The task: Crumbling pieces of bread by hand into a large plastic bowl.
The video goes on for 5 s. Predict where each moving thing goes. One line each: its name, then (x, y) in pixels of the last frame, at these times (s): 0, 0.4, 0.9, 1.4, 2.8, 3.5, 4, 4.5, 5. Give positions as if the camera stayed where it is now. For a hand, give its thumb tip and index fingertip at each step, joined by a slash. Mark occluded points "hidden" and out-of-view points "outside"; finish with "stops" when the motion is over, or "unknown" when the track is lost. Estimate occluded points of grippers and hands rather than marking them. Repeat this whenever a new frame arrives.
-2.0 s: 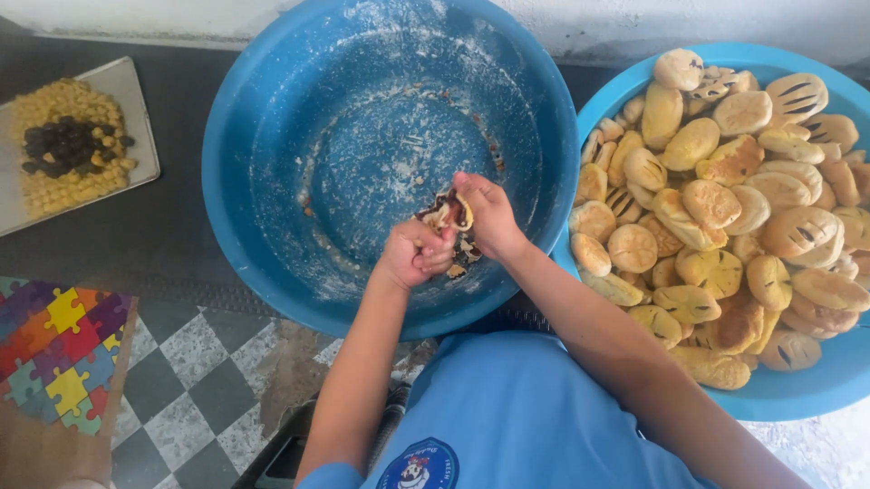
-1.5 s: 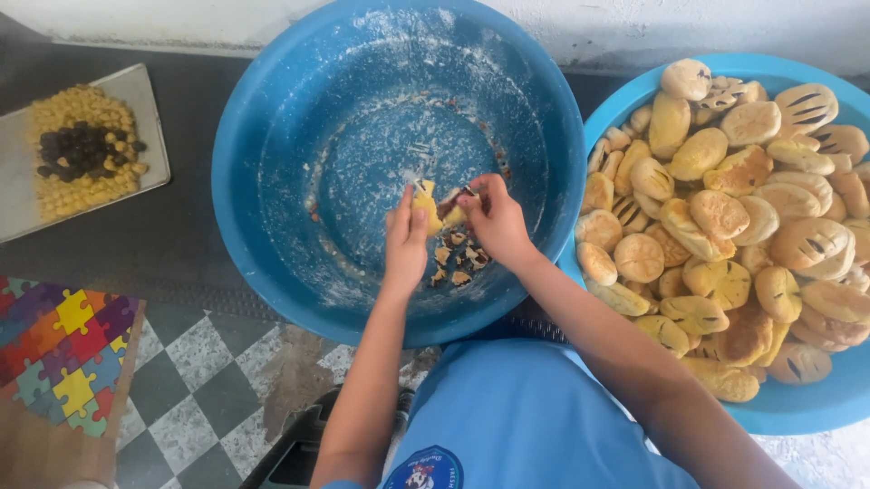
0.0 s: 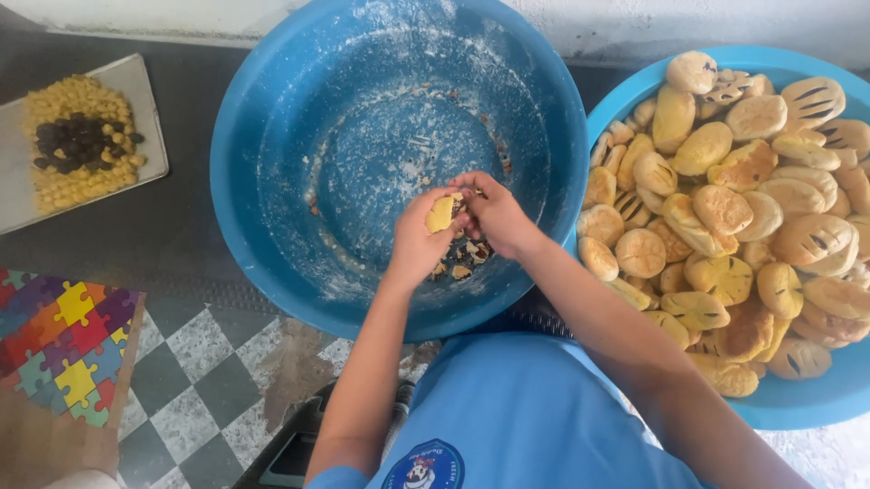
left hand: (471, 215)/(454, 187) (446, 209)/(441, 199) (448, 212)/(443, 203) (447, 208)/(444, 213) (452, 204)/(450, 216) (435, 197)/(443, 218) (415, 184)/(444, 195) (446, 207)/(456, 216) (451, 205)/(458, 204)
right hand: (467, 193)/(456, 185) (453, 205)/(457, 191) (447, 235)/(443, 193) (453, 214)/(457, 224) (471, 207)/(457, 200) (447, 220)/(444, 218) (435, 233)/(428, 193) (451, 223)/(451, 219) (476, 208)/(460, 197)

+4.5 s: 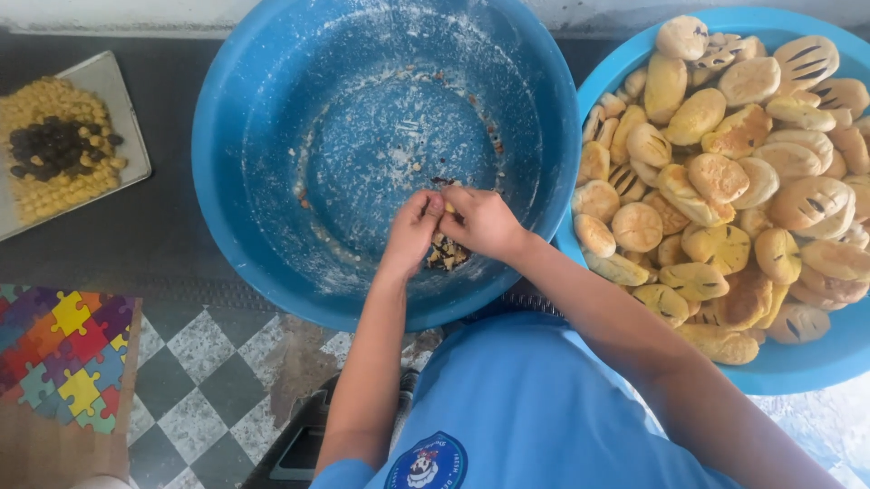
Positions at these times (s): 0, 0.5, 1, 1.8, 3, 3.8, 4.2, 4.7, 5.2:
pastry with dark filling: (443, 206) (453, 199) (444, 201) (437, 215) (429, 200) (439, 202) (448, 200) (424, 195) (414, 201)
left hand: (438, 193)/(449, 201) (442, 190)/(450, 188) (443, 191)/(451, 203) (426, 176)/(439, 210) (425, 181)/(428, 219) (461, 207)/(460, 205) (452, 193)/(460, 211) (438, 195)/(444, 198) (440, 201)/(443, 195)
right hand: (444, 209)/(443, 205) (468, 192)/(452, 182) (447, 206)/(459, 221) (445, 207)/(449, 222) (447, 216)/(439, 224) (457, 217)/(455, 204) (462, 222)/(464, 224) (454, 221)/(442, 184) (492, 198)/(467, 183)

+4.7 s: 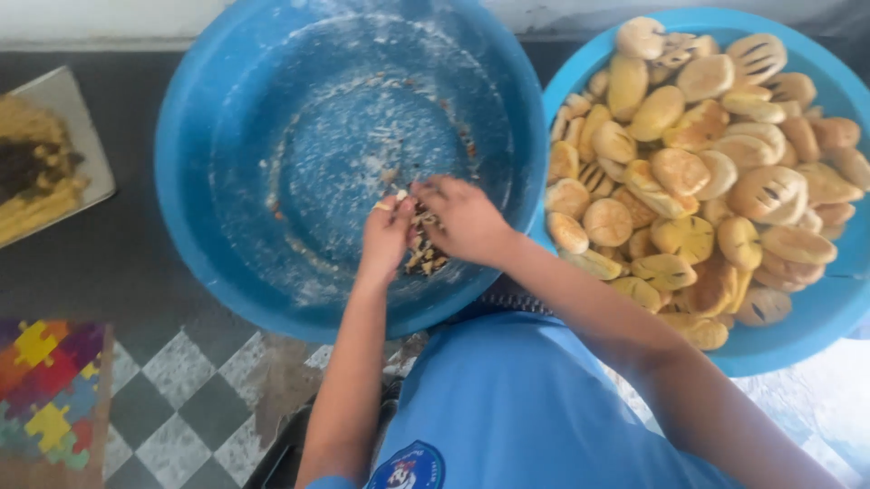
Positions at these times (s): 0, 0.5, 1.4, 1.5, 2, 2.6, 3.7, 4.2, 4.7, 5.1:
oblong yellow bread roll: (563, 162) (563, 162) (572, 137) (482, 177) (438, 212) (417, 199) (393, 195) (399, 197) stops
left hand: (410, 202)/(417, 204) (411, 207)/(414, 202) (465, 219)/(413, 161) (484, 222)/(428, 145) (449, 249)/(444, 223) (448, 212)/(423, 174) (421, 191)/(411, 186) (430, 210)/(416, 200) (432, 211)/(419, 198) (431, 200)/(413, 190)
right hand: (427, 226)/(413, 190) (463, 202)/(437, 189) (573, 124)/(610, 114) (474, 161)/(499, 139) (434, 183)/(446, 201) (434, 191)/(425, 181) (440, 201)/(433, 185) (425, 206)/(421, 192) (447, 194)/(433, 190) (434, 199)/(434, 178)

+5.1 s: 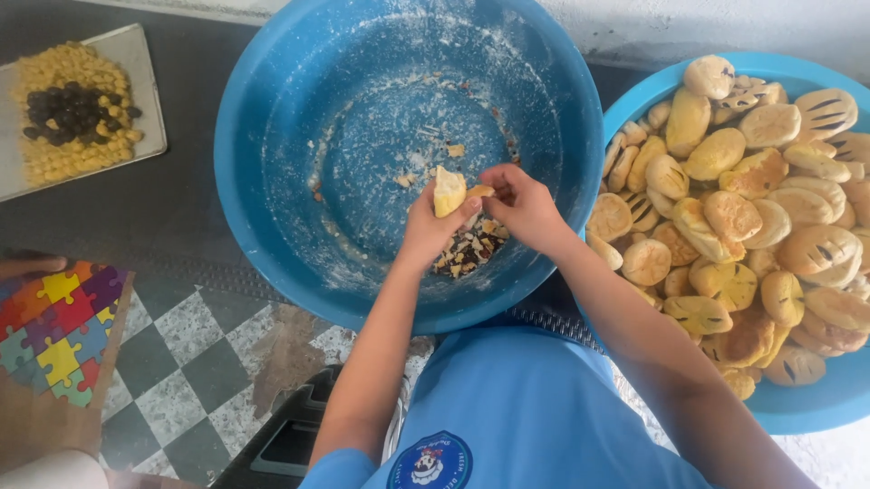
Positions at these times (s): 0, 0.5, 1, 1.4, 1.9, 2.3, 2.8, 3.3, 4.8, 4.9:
oblong yellow bread roll: (450, 192) (442, 197) (441, 196) (440, 195) (430, 187) (460, 203) (452, 203) (460, 212) (446, 202) (452, 208)
left hand: (481, 203)/(462, 190) (474, 207)/(462, 202) (467, 211)/(454, 196) (469, 210)/(456, 194) (472, 190)/(452, 176) (479, 220)/(461, 195) (485, 223)/(472, 203) (479, 244)/(480, 207) (474, 212)/(454, 187) (472, 219)/(461, 190)
right hand: (481, 202)/(484, 182) (483, 207)/(473, 194) (480, 219)/(473, 205) (471, 210)/(466, 193) (506, 200)/(484, 164) (462, 216)/(464, 186) (494, 196)/(474, 170) (480, 206)/(471, 199) stops

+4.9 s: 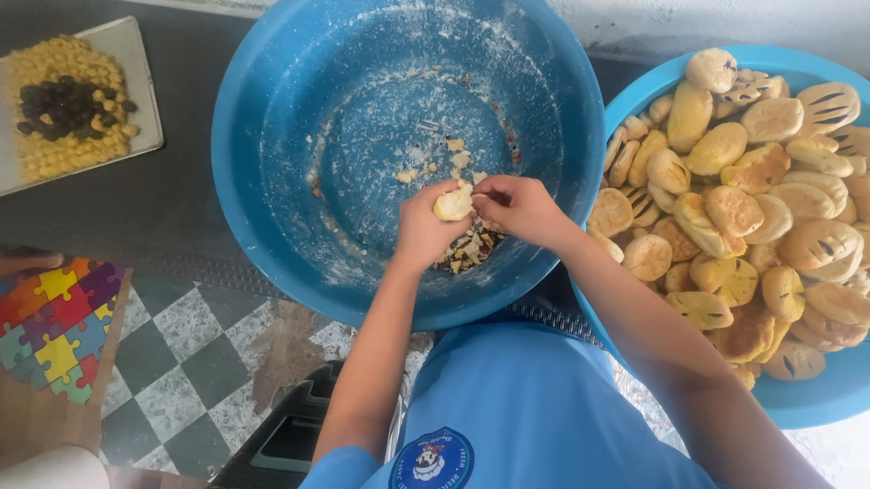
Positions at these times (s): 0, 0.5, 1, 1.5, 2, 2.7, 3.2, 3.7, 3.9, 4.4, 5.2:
oblong yellow bread roll: (453, 204) (441, 196) (463, 218) (452, 199) (452, 201) (462, 207) (458, 216) (450, 204) (444, 206) (457, 207) (470, 219)
left hand: (473, 215)/(462, 185) (466, 203)/(449, 182) (481, 234)/(467, 207) (478, 212)/(445, 188) (475, 226)/(453, 194) (483, 226)/(464, 202) (457, 258)/(468, 214) (474, 204)/(467, 201) (464, 195)/(461, 198) (475, 229)/(449, 202) (489, 245)/(463, 204)
right hand: (475, 201)/(473, 199) (485, 186)/(482, 178) (478, 215)/(469, 209) (469, 214)/(467, 180) (479, 200)/(471, 191) (477, 213)/(477, 204) (493, 179)/(489, 176) (484, 206)/(482, 196) (470, 203)/(474, 210) (480, 210)/(464, 190) (468, 227)/(460, 214)

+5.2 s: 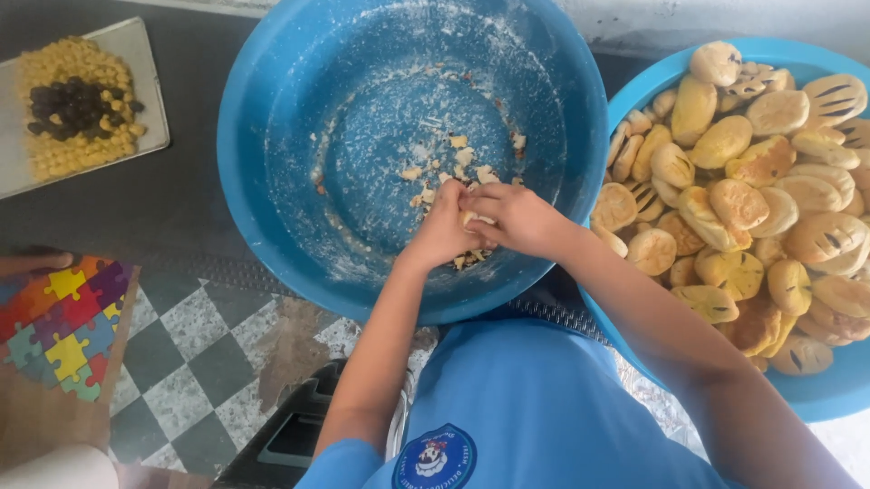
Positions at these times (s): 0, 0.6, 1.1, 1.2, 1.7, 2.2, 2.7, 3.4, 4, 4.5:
oblong yellow bread roll: (473, 216) (458, 202) (468, 194) (469, 198) (466, 210) (471, 202) (460, 184) (462, 194) (451, 180) (478, 189)
left hand: (492, 242)/(466, 201) (483, 208)/(463, 184) (486, 217)/(463, 176) (490, 220)/(473, 177) (471, 234)/(488, 207) (474, 214)/(483, 186) (463, 191)/(471, 169) (469, 192)/(471, 184) (455, 186)/(450, 163) (479, 202)/(479, 186)
right hand: (470, 224)/(463, 211) (501, 175)/(496, 170) (479, 207)/(475, 183) (476, 209)/(475, 187) (497, 195)/(485, 189) (478, 201)/(475, 187) (505, 156)/(501, 147) (474, 206)/(490, 213) (490, 185)/(478, 152) (500, 162)/(489, 164)

